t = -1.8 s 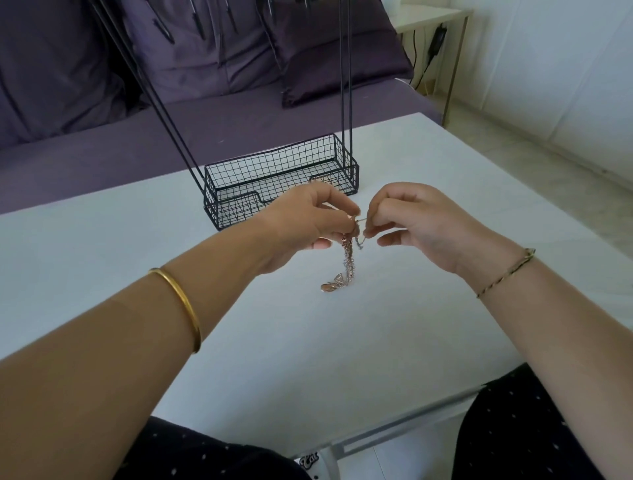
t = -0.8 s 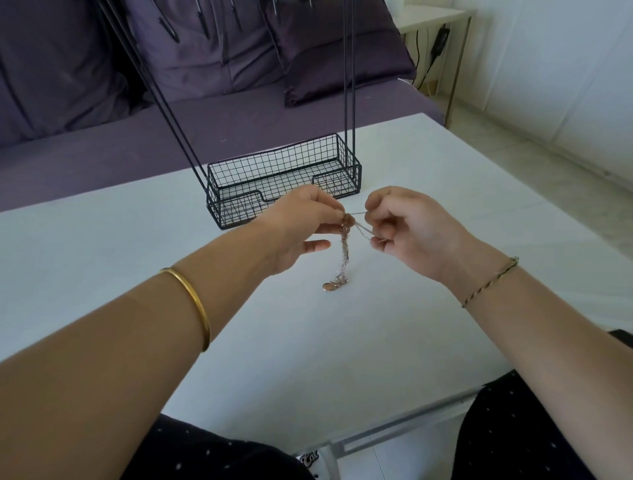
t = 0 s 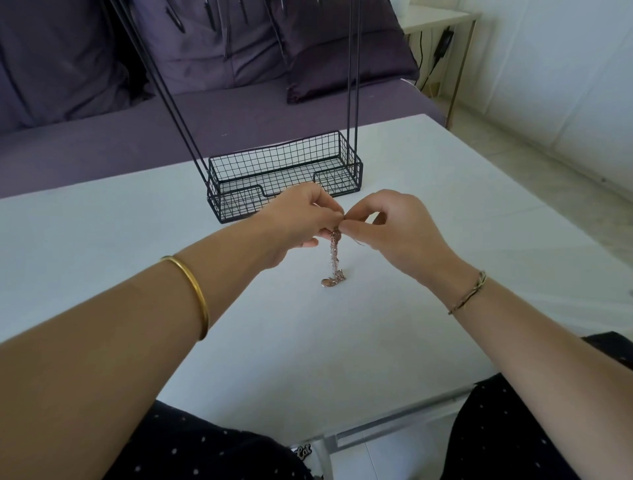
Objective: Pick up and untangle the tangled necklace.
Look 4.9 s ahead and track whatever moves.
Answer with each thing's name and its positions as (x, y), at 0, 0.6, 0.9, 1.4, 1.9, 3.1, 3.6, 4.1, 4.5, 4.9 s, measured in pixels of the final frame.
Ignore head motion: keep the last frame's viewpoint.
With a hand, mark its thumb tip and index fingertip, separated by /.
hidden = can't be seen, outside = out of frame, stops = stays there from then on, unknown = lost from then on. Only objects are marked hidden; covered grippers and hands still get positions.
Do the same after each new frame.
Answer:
tangled chain necklace with pendants: (335, 252) (336, 245) (338, 251) (342, 249) (337, 252) (335, 258) (339, 251) (334, 249) (316, 263) (318, 246)
left hand: (340, 220)/(340, 214) (331, 205)/(337, 209) (343, 223)/(351, 224) (340, 217)/(342, 220) (341, 229)/(340, 217) (349, 236)/(351, 243) (346, 223)/(345, 218) (355, 212)/(356, 218) (342, 233)/(341, 245) (334, 218)/(338, 219)
right hand: (340, 220)/(343, 228) (353, 216)/(350, 227) (361, 212)/(358, 217) (365, 225)/(351, 219) (347, 224)/(346, 227) (355, 230)/(357, 233) (354, 227)/(354, 229) (359, 219)/(359, 219) (361, 218)/(359, 220) (360, 231)/(348, 230)

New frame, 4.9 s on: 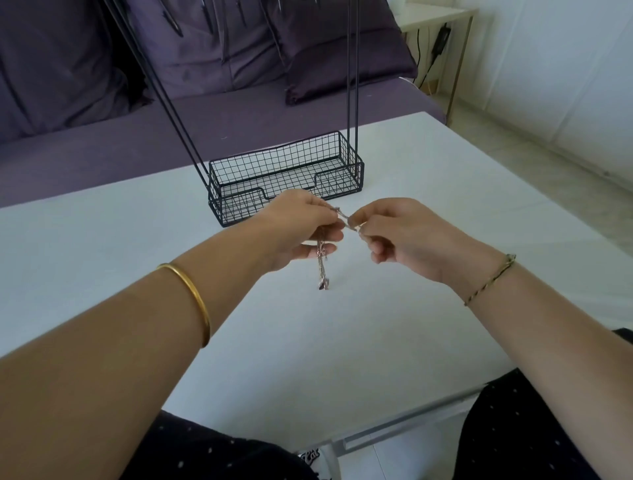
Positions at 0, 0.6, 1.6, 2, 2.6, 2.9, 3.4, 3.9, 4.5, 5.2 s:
tangled chain necklace with pendants: (320, 247) (316, 252) (312, 246) (307, 248) (320, 248) (312, 250) (311, 252) (309, 261) (315, 244) (327, 234)
left hand: (336, 219)/(341, 220) (337, 235)/(339, 228) (329, 207)/(330, 205) (334, 222)/(339, 219) (343, 222)/(341, 219) (333, 214)/(338, 212) (345, 213)/(344, 208) (341, 233)/(347, 231) (325, 216)/(340, 211) (306, 234)/(321, 230)
right hand: (363, 231)/(351, 230) (376, 215)/(377, 208) (363, 209)/(356, 212) (378, 199)/(380, 202) (360, 207)/(371, 207) (357, 211)/(365, 214) (342, 211)/(342, 226) (351, 222)/(355, 222) (351, 229)/(353, 233) (353, 222)/(359, 222)

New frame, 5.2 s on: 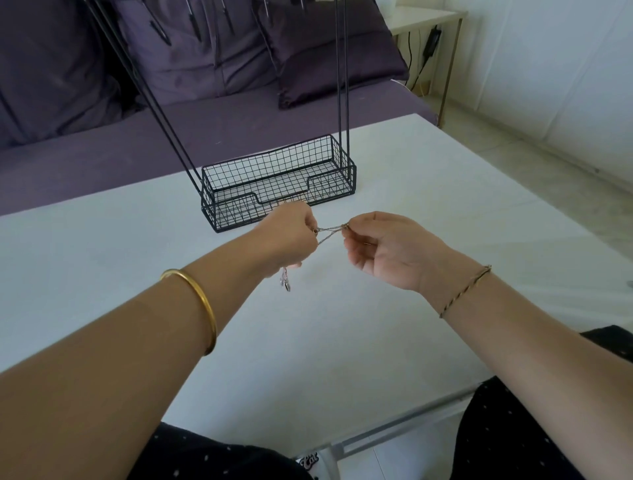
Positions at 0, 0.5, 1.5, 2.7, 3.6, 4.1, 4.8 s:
tangled chain necklace with pendants: (320, 238) (326, 230) (313, 258) (306, 254) stops
left hand: (299, 238)/(314, 234) (301, 231)/(323, 207) (344, 224)/(347, 222) (338, 208)/(338, 212) (336, 201)/(338, 207) (334, 203)/(333, 212) (341, 219)/(340, 218)
right hand: (346, 225)/(351, 225) (348, 240)/(348, 235) (347, 216)/(349, 214) (346, 220)/(339, 222) (337, 224)/(335, 231) (343, 214)/(348, 222) (360, 204)/(360, 215)

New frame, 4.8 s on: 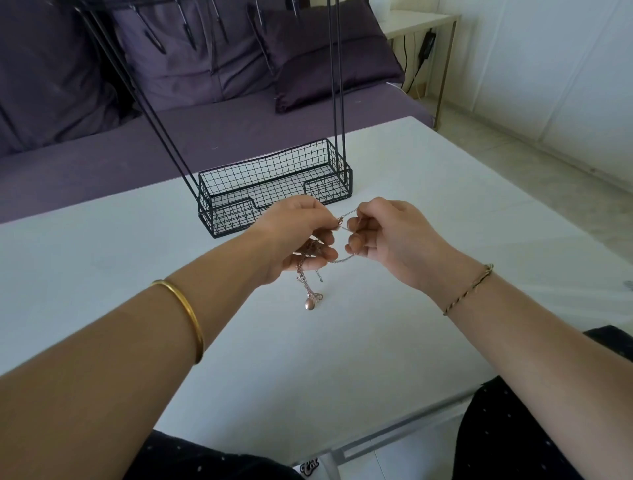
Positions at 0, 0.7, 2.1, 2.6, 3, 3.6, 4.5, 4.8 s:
tangled chain necklace with pendants: (303, 261) (298, 264) (305, 253) (283, 247) (272, 261) (278, 264) (278, 269) (272, 271)
left hand: (336, 223)/(335, 223) (315, 226)/(321, 227) (330, 190)/(326, 188) (302, 220)/(308, 201) (290, 227)/(300, 232) (297, 243)/(310, 248) (301, 236)/(307, 238) (295, 231)/(304, 239)
right hand: (355, 209)/(355, 220) (369, 199)/(365, 205) (319, 212)/(321, 214) (328, 196)/(326, 195) (329, 209)/(332, 211) (347, 228)/(349, 231) (342, 219)/(340, 223) (339, 218)/(337, 223)

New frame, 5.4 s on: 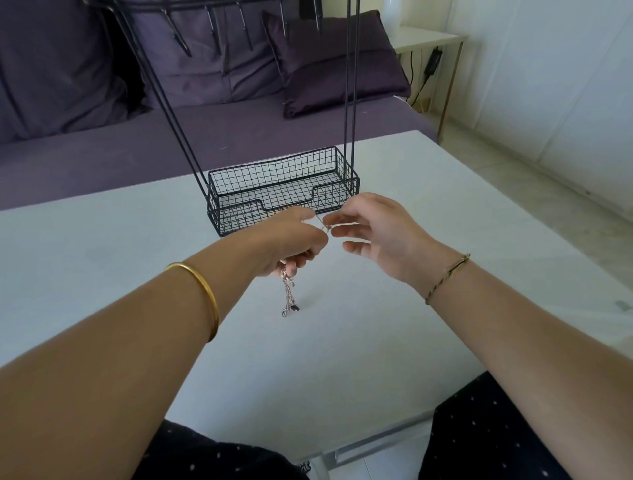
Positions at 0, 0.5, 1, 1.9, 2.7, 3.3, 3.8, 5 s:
tangled chain necklace with pendants: (287, 275) (297, 268) (345, 252) (331, 233) (343, 228) (331, 222) (337, 218) (343, 238)
left hand: (315, 250)/(322, 223) (331, 255)/(332, 243) (337, 254)/(339, 244) (323, 204)/(321, 208) (326, 244)/(328, 240) (311, 216)/(314, 213) (326, 221)/(323, 222) (322, 235)/(325, 228)
right hand: (343, 210)/(340, 211) (355, 208)/(355, 213) (357, 207)/(363, 206) (338, 226)/(340, 227) (373, 211)/(371, 212) (350, 226)/(353, 231) (369, 207)/(374, 210) (350, 222)/(352, 226)

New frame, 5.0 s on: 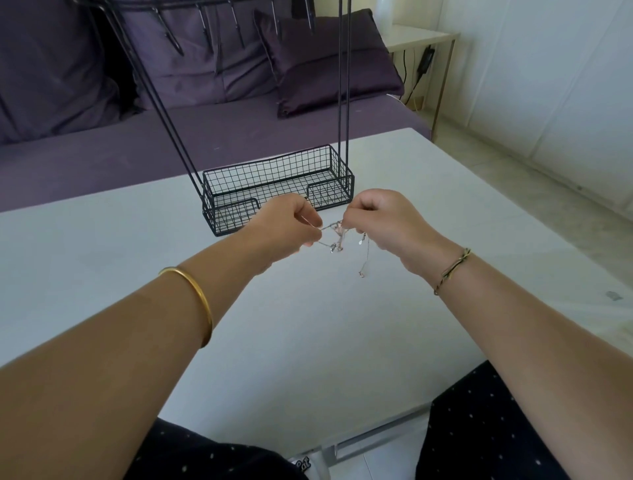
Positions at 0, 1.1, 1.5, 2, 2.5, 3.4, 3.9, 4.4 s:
tangled chain necklace with pendants: (338, 236) (331, 235) (320, 237) (329, 261) (328, 254) (317, 252) (302, 242) (303, 247)
left hand: (317, 232)/(320, 226) (295, 222)/(308, 217) (279, 223)/(287, 223) (292, 260)/(297, 264) (328, 238)/(329, 234) (329, 227)/(331, 224) (308, 207)/(311, 205) (318, 216)/(321, 216)
right hand: (345, 219)/(347, 223) (345, 230)/(352, 231) (348, 235)/(346, 233) (347, 230)/(340, 237) (340, 216)/(336, 220) (343, 203)/(340, 206) (329, 218)/(331, 219) (335, 215)/(335, 217)

